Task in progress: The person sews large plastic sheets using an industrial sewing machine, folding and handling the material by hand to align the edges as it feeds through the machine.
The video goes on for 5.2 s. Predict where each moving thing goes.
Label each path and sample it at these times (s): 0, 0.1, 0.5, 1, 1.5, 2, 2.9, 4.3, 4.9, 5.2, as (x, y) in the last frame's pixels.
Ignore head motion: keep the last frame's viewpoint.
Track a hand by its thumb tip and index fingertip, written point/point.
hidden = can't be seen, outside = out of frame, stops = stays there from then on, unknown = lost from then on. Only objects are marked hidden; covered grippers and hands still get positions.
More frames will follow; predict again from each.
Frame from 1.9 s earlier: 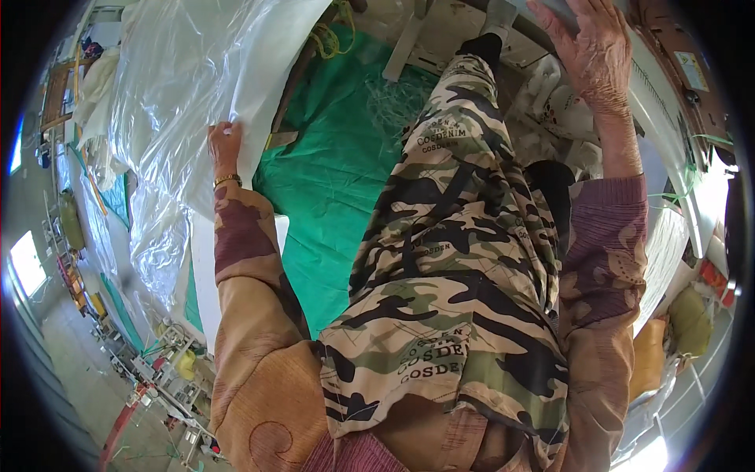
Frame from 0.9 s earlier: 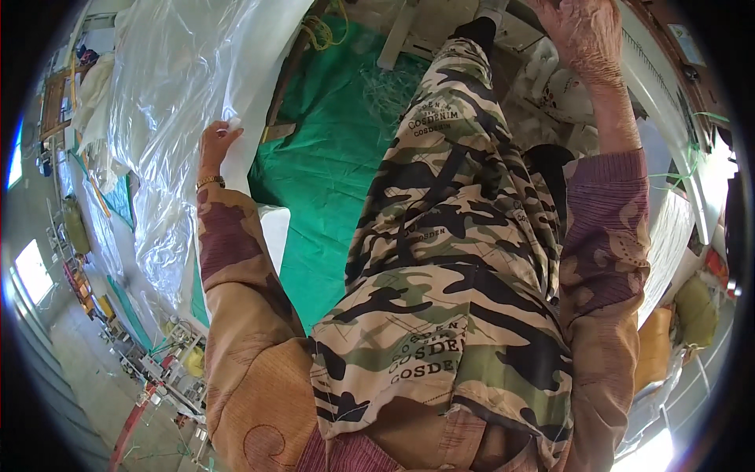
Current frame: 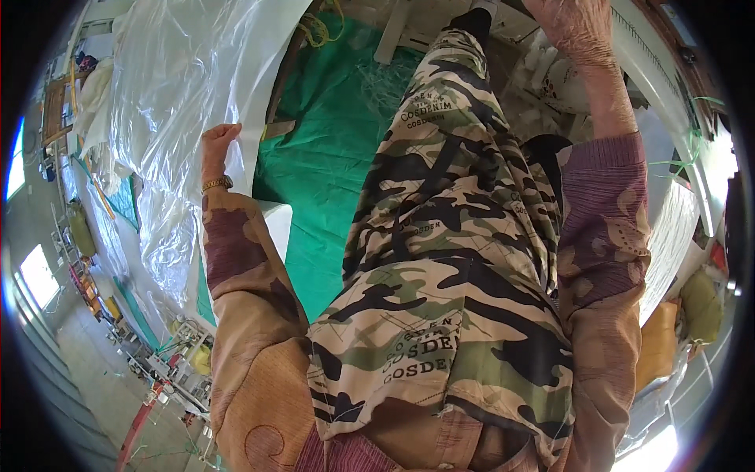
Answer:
white woven plastic sack: (236, 77) (235, 77) (205, 79) (232, 85) (285, 125) (348, 92) (374, 91) (370, 104) stops
left hand: (238, 125)/(238, 129) (236, 125)/(237, 128) (161, 147)/(165, 142) (268, 161)/(271, 165) (365, 261)/(356, 263) (298, 236)/(292, 234) (472, 166)/(464, 161) stops
right hand: outside outside outside (403, 87)/(404, 58) (426, 18)/(401, 21) (474, 135)/(471, 135) (494, 142)/(491, 150) (484, 160)/(481, 156) (484, 156)/(480, 155) (485, 146)/(478, 145)

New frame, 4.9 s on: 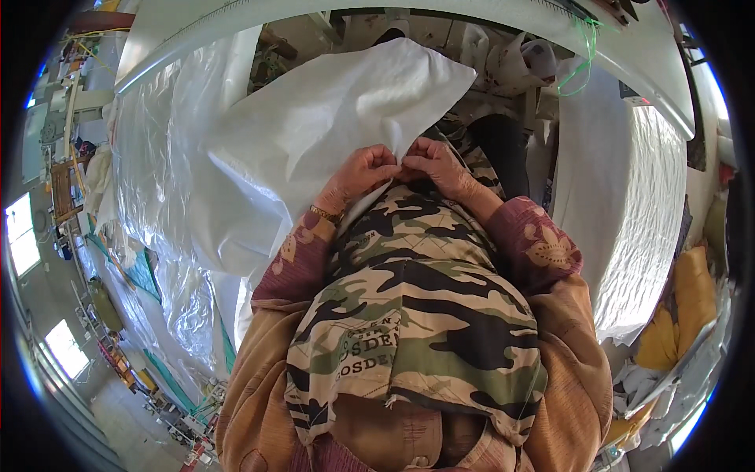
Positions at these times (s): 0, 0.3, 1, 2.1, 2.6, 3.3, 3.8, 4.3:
white woven plastic sack: (307, 147) (307, 146) (287, 142) (184, 195) (180, 231) (360, 85) (333, 153) (288, 166)
left hand: (397, 170)/(394, 168) (399, 173)/(396, 170) (392, 169)/(376, 118) unknown
right hand: (405, 159)/(404, 160) (408, 150)/(404, 152) (405, 76)/(401, 68) (551, 122)/(554, 126) (429, 116)/(471, 54) (503, 181)/(507, 185) (399, 23)/(388, 3) outside

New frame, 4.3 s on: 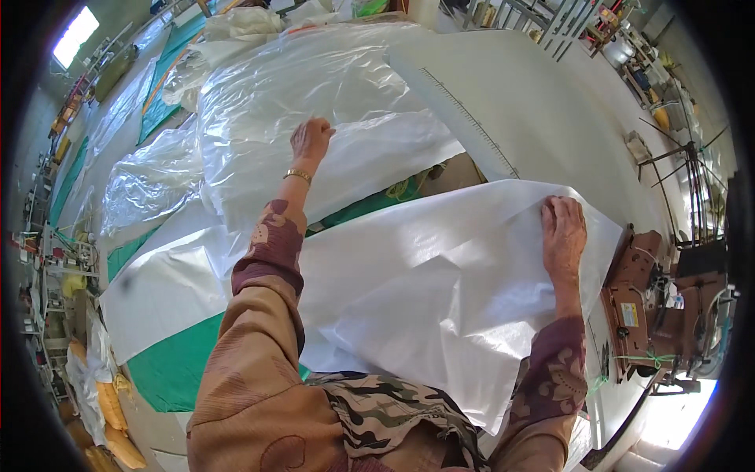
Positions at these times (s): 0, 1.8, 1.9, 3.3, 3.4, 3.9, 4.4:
white woven plastic sack: (395, 283) (279, 295) (263, 300) (428, 337) (428, 337) (426, 314) (448, 312)
clear plastic liner sheet: (295, 106) (192, 250) (182, 262) (436, 303) (435, 304) (435, 316) (436, 327)
left hand: (332, 132)/(328, 131) outside/(589, 469) outside/(600, 449) (461, 159)/(438, 167) (461, 159)/(438, 168) (458, 165)/(436, 173) (538, 255)/(564, 226)
right hand: (548, 209)/(551, 202) (461, 262)/(464, 240) (449, 273)/(450, 252) (529, 327)/(563, 320) (525, 326)/(561, 317) (484, 307)/(505, 300) (569, 310)/(572, 309)

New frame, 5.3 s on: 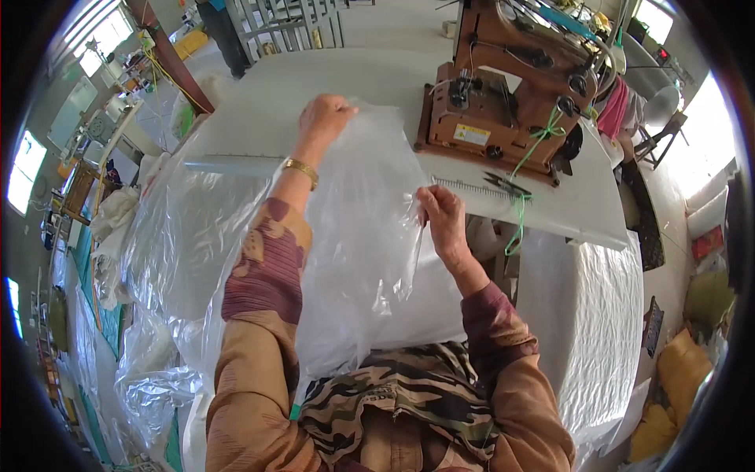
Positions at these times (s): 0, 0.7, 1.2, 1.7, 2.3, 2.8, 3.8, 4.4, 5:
clear plastic liner sheet: (336, 242) (346, 250) (317, 256) (303, 289) (302, 280) (315, 257) (329, 242) (333, 237) (335, 240)
left hand: (357, 111)/(344, 116) (356, 125)/(344, 127) (242, 145)/(253, 147) (249, 324)/(248, 332) (273, 259)/(278, 231) (364, 165)/(368, 160) (374, 136)/(370, 141) (374, 116)/(373, 105) (367, 129)/(364, 119)
right hand: (421, 188)/(417, 204) (441, 233)/(432, 253) (418, 218)/(403, 222) (387, 195)/(381, 204) (402, 175)/(390, 176) (411, 172)/(404, 178) (415, 166)/(407, 164) (407, 175)/(412, 168) (410, 175)/(414, 167)

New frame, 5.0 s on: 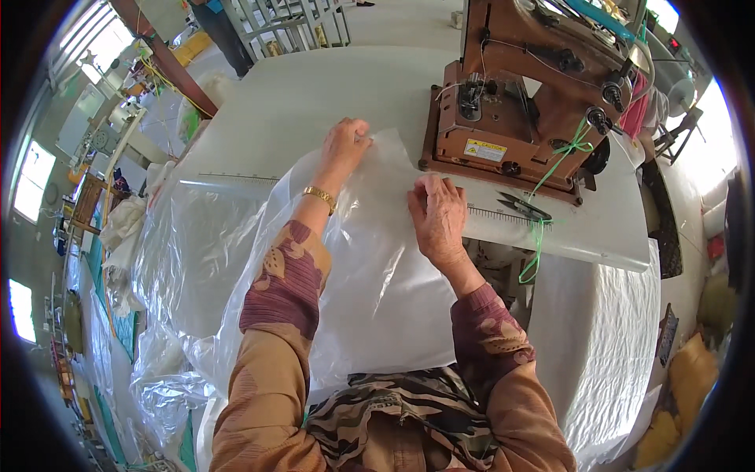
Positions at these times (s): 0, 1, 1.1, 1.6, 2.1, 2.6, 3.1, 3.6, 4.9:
white woven plastic sack: (366, 289) (368, 283) (370, 288) (375, 290) (377, 294) (372, 299) (373, 292) (374, 297) (378, 300)
clear plastic liner sheet: (336, 265) (341, 292) (344, 303) (350, 315) (355, 325) (348, 328) (356, 331) (359, 340) (358, 326)
left hand: (368, 140)/(365, 128) (398, 157)/(380, 142) (406, 165)/(388, 148) (433, 196)/(410, 172) (436, 210)/(416, 184) (425, 216)/(408, 188) (434, 219)/(415, 182) (442, 227)/(399, 235) (455, 195)/(432, 214)
right hand: (415, 196)/(420, 188) (444, 222)/(470, 197) (446, 221)/(479, 196) (454, 233)/(472, 222) (483, 210)/(485, 214) (482, 202)/(474, 195) (454, 205)/(473, 220) (449, 225)/(468, 231) (443, 254)/(454, 222)

